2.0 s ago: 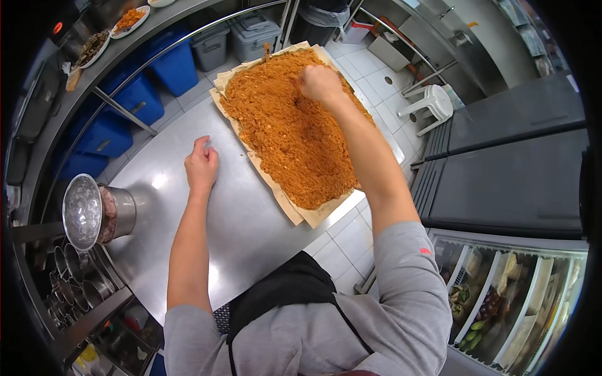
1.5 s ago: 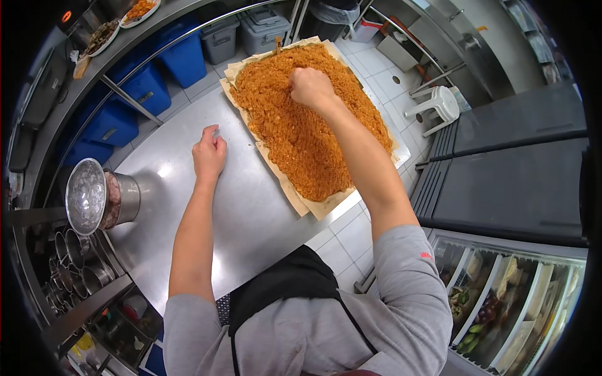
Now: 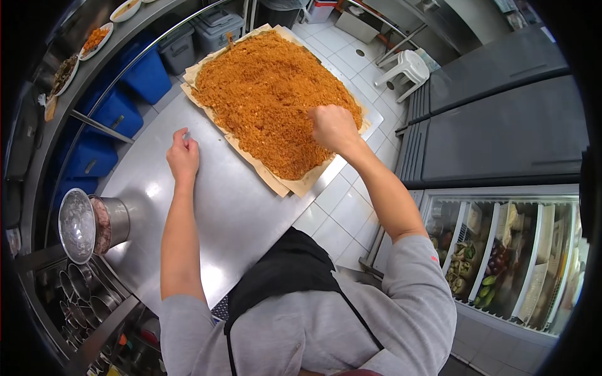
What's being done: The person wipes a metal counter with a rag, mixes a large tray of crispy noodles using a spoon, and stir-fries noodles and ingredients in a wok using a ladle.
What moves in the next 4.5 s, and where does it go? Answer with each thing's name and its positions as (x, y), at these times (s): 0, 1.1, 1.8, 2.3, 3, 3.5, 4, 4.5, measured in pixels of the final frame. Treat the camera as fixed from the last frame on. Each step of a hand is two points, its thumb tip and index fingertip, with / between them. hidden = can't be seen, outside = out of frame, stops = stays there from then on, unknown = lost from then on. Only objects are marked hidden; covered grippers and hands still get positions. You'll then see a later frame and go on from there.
metal spoon: hidden (298, 137) (239, 96) (293, 72) (269, 52) (263, 52) (257, 52) (250, 52)
right hand: (320, 127)/(317, 122) (305, 142)/(300, 141) (255, 102)/(254, 99) (308, 87)/(307, 82) (275, 59)/(277, 56) (265, 75)/(267, 70) (265, 69)/(266, 64) (269, 61)/(269, 57)

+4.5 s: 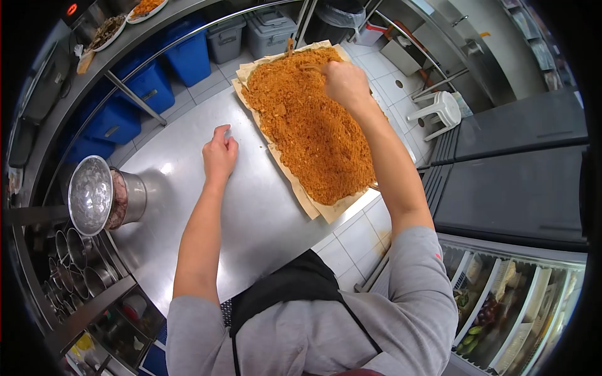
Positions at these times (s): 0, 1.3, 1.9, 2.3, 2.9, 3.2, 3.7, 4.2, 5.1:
metal spoon: (314, 69) (319, 96) (365, 113) (360, 107) (401, 166) (378, 150) (363, 163) (352, 174) (330, 114)
left hand: (230, 140)/(228, 128) (231, 140)/(229, 127) (232, 140)/(230, 128) (232, 140)/(229, 129) (300, 192)/(302, 179) (318, 218)/(324, 214) (318, 217)/(324, 214) (320, 217)/(324, 215) (304, 222)/(317, 214)
right hand: (331, 82)/(331, 79) (333, 111)/(331, 107) (377, 130)/(373, 125) (374, 123)/(370, 116) (407, 180)/(406, 175) (383, 159)/(386, 155) (380, 174)/(376, 172) (371, 181)/(369, 179) (344, 117)/(347, 111)

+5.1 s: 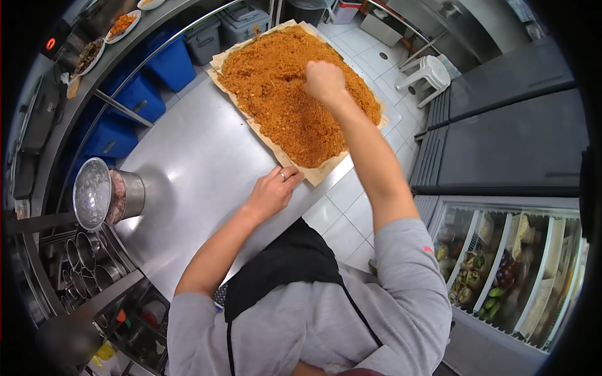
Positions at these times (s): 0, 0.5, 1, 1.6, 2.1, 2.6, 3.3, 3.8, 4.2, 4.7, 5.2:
metal spoon: (299, 81) (319, 83) (319, 76) (307, 103) (328, 98) (295, 121) (286, 77) hidden hidden hidden hidden
left hand: (289, 186)/(301, 176) (293, 184)/(300, 176) (306, 120)/(325, 117) (294, 122)/(315, 117) (279, 159)/(293, 157) (289, 176)/(304, 173) (294, 199)/(302, 198) (297, 202)/(303, 199) stops
right hand: (313, 81)/(315, 76) (335, 93)/(339, 94) (330, 101)/(333, 99) (319, 120)/(324, 118) (340, 118)/(340, 120) (317, 132)/(320, 134) (297, 82)/(298, 81) (277, 81)/(278, 78) (320, 118)/(320, 116) (312, 74)/(313, 73) (338, 85)/(338, 82)

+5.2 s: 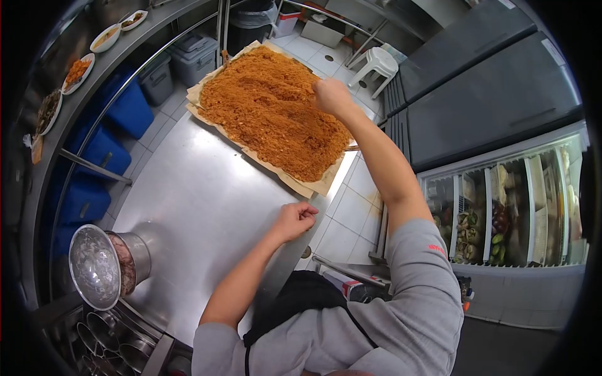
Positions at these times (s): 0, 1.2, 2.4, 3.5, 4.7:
metal spoon: hidden (331, 101) (397, 296) outside outside
left hand: (312, 219)/(314, 213) (314, 149)/(330, 146) (393, 311)/(397, 303) outside outside
right hand: (322, 98)/(320, 95) (354, 121)/(356, 123) (391, 324)/(392, 319) outside outside

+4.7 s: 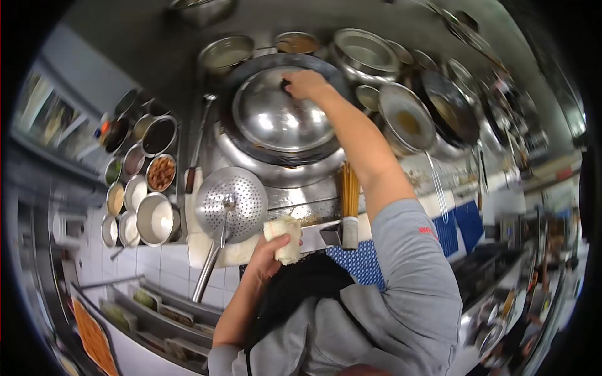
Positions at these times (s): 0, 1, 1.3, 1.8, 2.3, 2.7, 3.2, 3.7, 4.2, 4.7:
domed steel wok lid: (285, 111) (417, 79) (416, 82) (434, 102) (419, 98) (418, 103) (423, 108) (424, 110) (424, 121) (418, 132)
black wok with noodles: (285, 127) (285, 111) (281, 114) (278, 125) (287, 130) (289, 110) (280, 110) (293, 108) (286, 106) (289, 114)
cream folded rag: (284, 238) (304, 169) (283, 176) (251, 193) (243, 206) (266, 163) (263, 172) (288, 169) (287, 161) (303, 170)
left hand: (288, 237)/(292, 224) (296, 155)/(301, 155) (280, 164)/(285, 165) (249, 181)/(253, 182) (242, 193)/(246, 194) (267, 155)/(271, 158) (263, 160)/(263, 160) (287, 158)/(289, 159) (288, 149)/(290, 153) (300, 157)/(301, 157)
right hand: (286, 89)/(284, 79) (433, 105)/(425, 101) (442, 111)/(433, 107) (458, 131)/(450, 126) (446, 126)/(438, 120) (442, 130)/(434, 124) (446, 135)/(439, 128) (451, 136)/(443, 135) (447, 149)/(442, 144) (442, 161)/(435, 156)

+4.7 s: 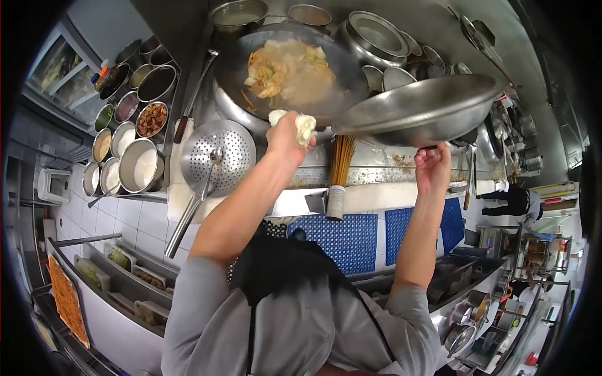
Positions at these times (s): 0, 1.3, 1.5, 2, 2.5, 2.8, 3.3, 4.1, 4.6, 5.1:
metal spoon: (213, 164) (213, 164) (213, 164) (213, 164) (213, 164) (213, 164) (213, 164) (213, 164) (214, 142) (240, 166)
domed steel wok lid: (419, 111) (435, 108) (432, 91) (355, 40) (283, 70) (290, 70) stops
cream folded rag: (298, 126) (300, 154) (293, 130) (293, 118) (224, 232) (271, 206) (295, 197) stops
left hand: (298, 112)/(299, 113) (299, 142)/(302, 141) (294, 122)/(297, 123) (295, 107)/(295, 110) (221, 222)/(227, 215) (273, 216)/(268, 188) (300, 217)/(297, 182) (229, 270)/(225, 265) (198, 277)/(197, 275) (199, 263)/(198, 258)
right hand: (440, 140)/(433, 134) (462, 136)/(453, 129) (459, 126)/(452, 119) (399, 48)/(401, 46) (290, 45)/(294, 37) (300, 60)/(310, 42) (325, 243)/(320, 237) (229, 220)/(236, 222) (213, 163)/(220, 161) (252, 178)/(257, 180)

